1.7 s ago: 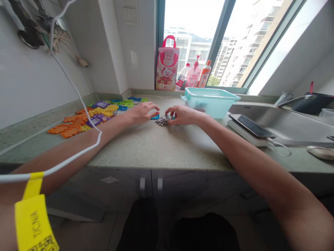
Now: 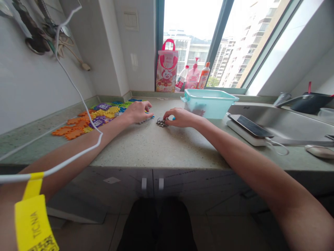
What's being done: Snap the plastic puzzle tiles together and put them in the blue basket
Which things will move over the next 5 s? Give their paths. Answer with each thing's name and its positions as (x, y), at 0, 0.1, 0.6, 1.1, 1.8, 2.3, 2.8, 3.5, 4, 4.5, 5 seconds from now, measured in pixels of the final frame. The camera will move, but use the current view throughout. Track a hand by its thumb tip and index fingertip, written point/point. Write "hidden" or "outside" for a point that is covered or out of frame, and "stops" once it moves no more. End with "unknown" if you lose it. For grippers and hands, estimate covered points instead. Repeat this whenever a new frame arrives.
gray puzzle tile: (162, 122) (162, 122) (162, 123) (161, 123) (164, 125) (164, 123) (165, 124) (166, 123) (167, 119) (169, 108) (192, 92)
gray puzzle tile: (161, 124) (161, 124) (161, 125) (160, 125) (162, 126) (163, 125) (164, 125) (164, 125) (166, 121) (169, 110) (192, 94)
gray puzzle tile: (141, 122) (141, 122) (141, 122) (141, 122) (150, 124) (151, 124) (152, 126) (153, 126) (153, 126) stops
left hand: (153, 115)/(151, 109) (153, 115)/(151, 110) (150, 112)/(151, 110) (138, 116)/(138, 115) (150, 119)/(148, 119) (151, 119)/(150, 121) (150, 118)/(152, 121) (150, 119)/(152, 121) (151, 120)/(152, 121) stops
right hand: (166, 122)/(163, 122) (164, 124)/(164, 122) (164, 128)/(162, 122) (164, 129)/(162, 124) (164, 130)/(161, 124) (165, 129)/(162, 124) (167, 129)/(163, 124) (168, 129)/(164, 123) (168, 125)/(165, 119) (169, 114)/(167, 107) (188, 95)/(191, 89)

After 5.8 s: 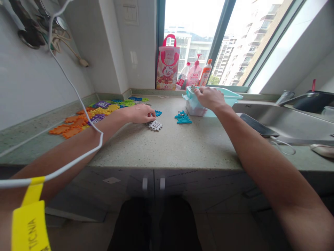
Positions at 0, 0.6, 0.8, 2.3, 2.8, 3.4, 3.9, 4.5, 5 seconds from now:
gray puzzle tile: hidden hidden hidden hidden (181, 116) (181, 114) (179, 106) (181, 109) (183, 114)
right hand: (193, 89)/(196, 96) (196, 90)/(196, 89) (193, 92)/(190, 86) unknown

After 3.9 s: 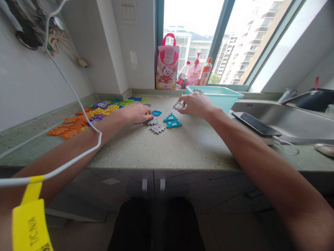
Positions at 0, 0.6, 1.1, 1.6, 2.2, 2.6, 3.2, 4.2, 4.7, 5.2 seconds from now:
gray puzzle tile: (179, 105) (181, 109) (183, 114) (182, 115) (160, 114) (159, 118) (164, 122) (160, 127) stops
left hand: (153, 117)/(150, 118) (156, 120)/(154, 120) (154, 119)/(154, 119) (157, 125)/(153, 119) (155, 122)/(156, 114) (153, 121)/(153, 118) stops
right hand: (179, 110)/(178, 103) (177, 113)/(175, 107) (183, 111)/(182, 108) (184, 118)/(182, 116) (166, 118)/(161, 114) (163, 123)/(158, 119) (171, 124)/(167, 123) (160, 130)/(160, 129) (161, 130)/(160, 129) (157, 136)/(160, 129)

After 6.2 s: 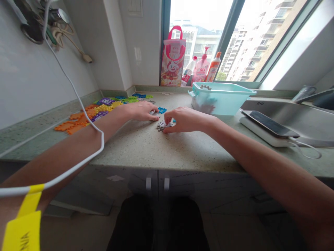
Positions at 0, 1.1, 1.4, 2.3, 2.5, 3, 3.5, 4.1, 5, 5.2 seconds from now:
gray puzzle tile: (162, 127) (162, 127) (163, 127) (164, 118) (164, 116) (162, 117) (162, 117) (162, 121) (163, 119) (165, 118)
gray puzzle tile: (155, 114) (156, 114) (159, 117) (157, 115) (158, 115) (158, 115) (159, 116) (160, 120) (159, 117) (160, 115)
gray puzzle tile: (166, 124) (166, 124) (167, 124) (166, 117) (166, 116) (164, 116) (164, 116) (166, 122) (167, 119) (168, 118)
left hand: (159, 120)/(158, 114) (159, 121)/(159, 116) (161, 123)/(162, 120) (160, 121)/(164, 116) (162, 123)/(168, 113) (162, 123)/(168, 115) (161, 124)/(169, 117) (162, 128)/(166, 125) (163, 126)/(173, 114) (165, 126)/(174, 112)
right hand: (165, 131)/(167, 127) (166, 130)/(166, 127) (166, 131)/(168, 128) (168, 122)/(168, 117) (169, 121)/(167, 117) (168, 122)/(166, 117) (168, 123)/(168, 120) (168, 127)/(166, 124) (169, 126)/(167, 119) (170, 124)/(166, 115)

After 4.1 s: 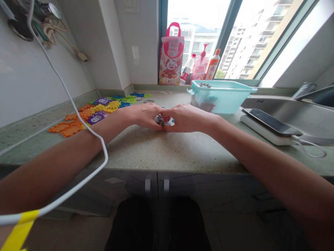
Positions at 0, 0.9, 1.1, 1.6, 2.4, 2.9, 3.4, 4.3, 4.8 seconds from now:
gray puzzle tile: (161, 121) (162, 119) (164, 117) (165, 120) (165, 117) (191, 81) (200, 80) hidden hidden
gray puzzle tile: (164, 121) (165, 119) (167, 117) (168, 119) (167, 114) (193, 78) (202, 78) hidden hidden
gray puzzle tile: hidden hidden hidden hidden hidden (167, 111) (167, 118) stops
left hand: (161, 128)/(164, 125) (162, 126)/(171, 113) (163, 125)/(173, 111) (164, 128)/(178, 110) (161, 126)/(168, 109) (162, 123)/(165, 106) (162, 122)/(164, 117) (162, 122)/(164, 119) (160, 122)/(161, 118)
right hand: (167, 127)/(165, 123) (168, 126)/(166, 118) (168, 123)/(165, 114) (168, 127)/(165, 119) (170, 121)/(165, 112) (190, 88)/(193, 71) (197, 85)/(203, 72) (204, 84)/(210, 83) (189, 91)/(184, 90)

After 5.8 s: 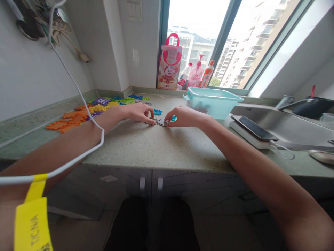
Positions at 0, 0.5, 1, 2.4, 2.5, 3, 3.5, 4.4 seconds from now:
gray puzzle tile: (162, 123) (163, 125) (163, 125) (163, 109) (165, 103) (180, 96) (180, 102) (187, 94)
right hand: (168, 125)/(164, 124) (164, 129)/(164, 126) (165, 129)/(163, 124) (164, 115)/(160, 104) (168, 110)/(164, 97) (180, 100)/(180, 94) (179, 103)/(180, 98) (186, 97)/(188, 95)

